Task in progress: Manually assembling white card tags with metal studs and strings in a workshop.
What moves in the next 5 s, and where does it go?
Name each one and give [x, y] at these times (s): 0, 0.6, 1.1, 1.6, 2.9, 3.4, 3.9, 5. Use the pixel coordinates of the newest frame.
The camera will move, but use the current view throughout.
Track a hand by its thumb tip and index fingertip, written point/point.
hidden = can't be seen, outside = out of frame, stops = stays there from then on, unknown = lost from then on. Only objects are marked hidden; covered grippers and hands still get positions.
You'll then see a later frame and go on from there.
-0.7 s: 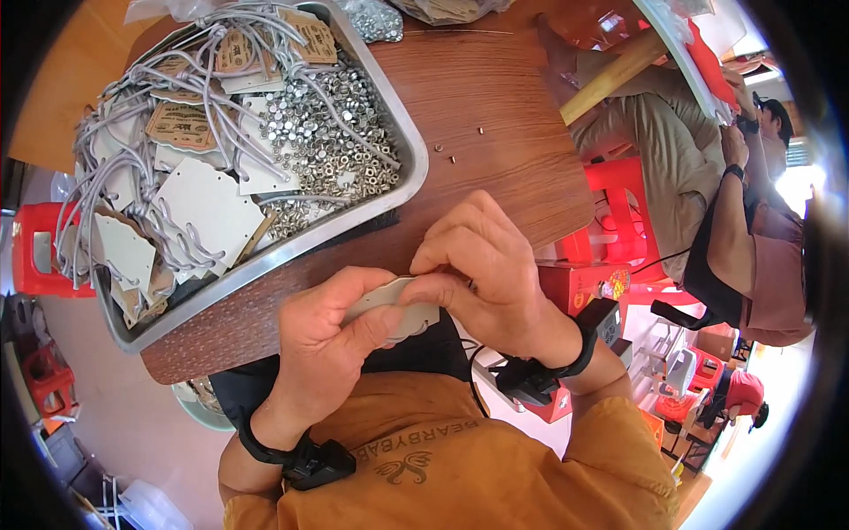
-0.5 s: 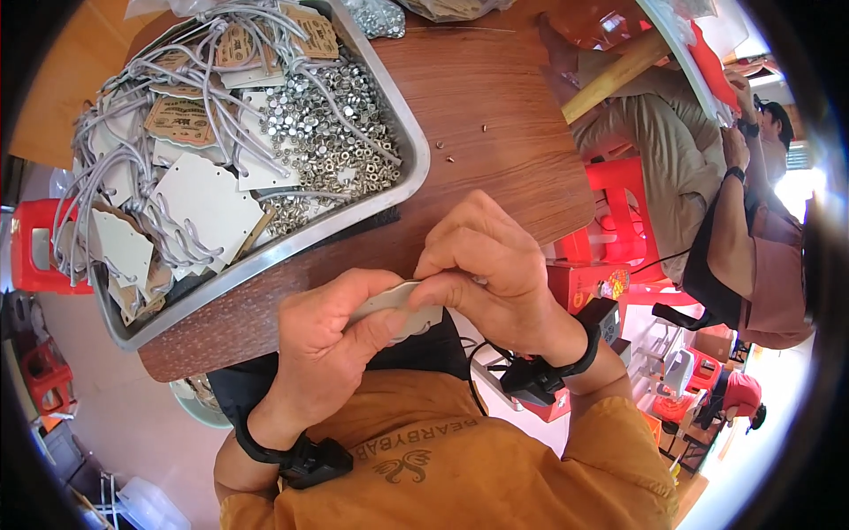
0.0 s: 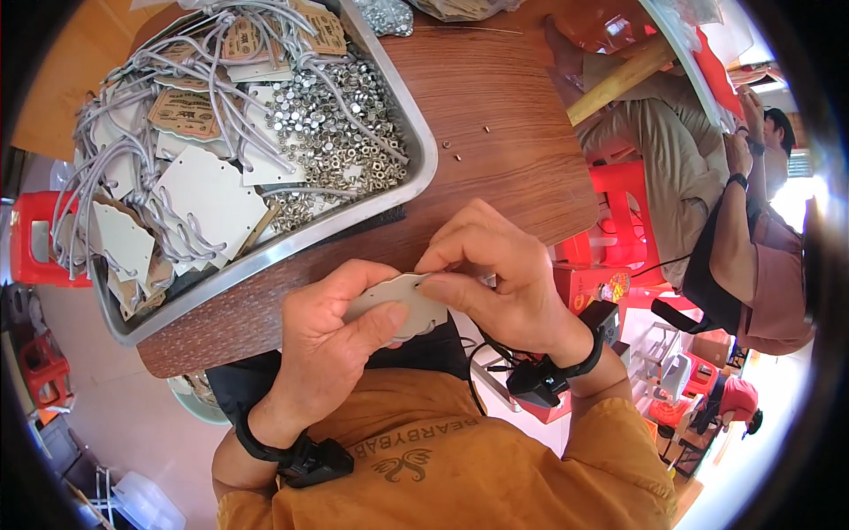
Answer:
white and brown card tag with string: [398, 307] [429, 310] [421, 326] [414, 337] [418, 350] [404, 346] [407, 347] [409, 273]
left hand: [414, 304]/[402, 282] [403, 325]/[414, 296] [408, 346]/[413, 328] [392, 360]/[396, 344] [399, 376]/[400, 357] [387, 367]/[387, 351] [384, 365]/[386, 351] [397, 277]/[391, 264]
right hand: [427, 288]/[437, 275] [437, 310]/[453, 283] [444, 347]/[451, 322] [435, 356]/[445, 337] [432, 373]/[437, 352] [417, 356]/[425, 345] [431, 368]/[433, 345] [484, 128]/[493, 126]

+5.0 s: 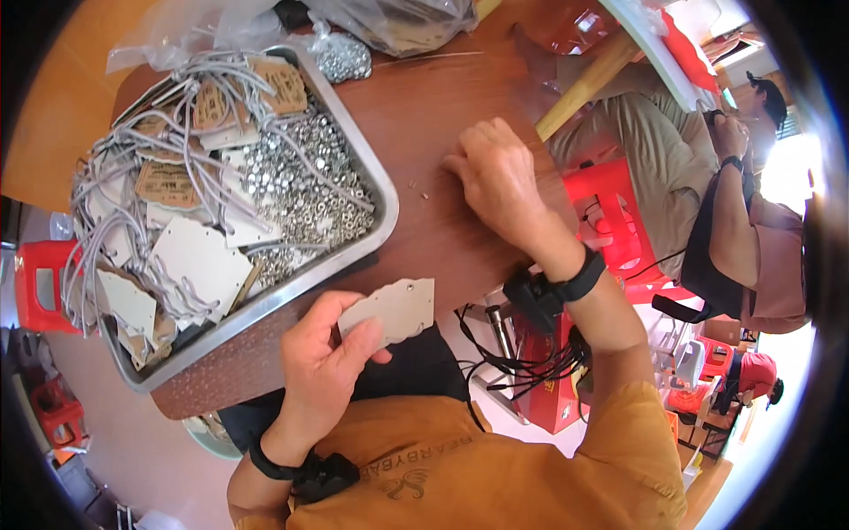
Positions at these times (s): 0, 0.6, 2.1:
white and brown card tag with string: [389, 311] [390, 320] [405, 324]
left hand: [377, 318]/[371, 305] [391, 321]/[384, 305] [403, 328]/[397, 318]
right hand: [452, 158]/[461, 154] [418, 294]/[416, 284] [413, 315]/[416, 299]

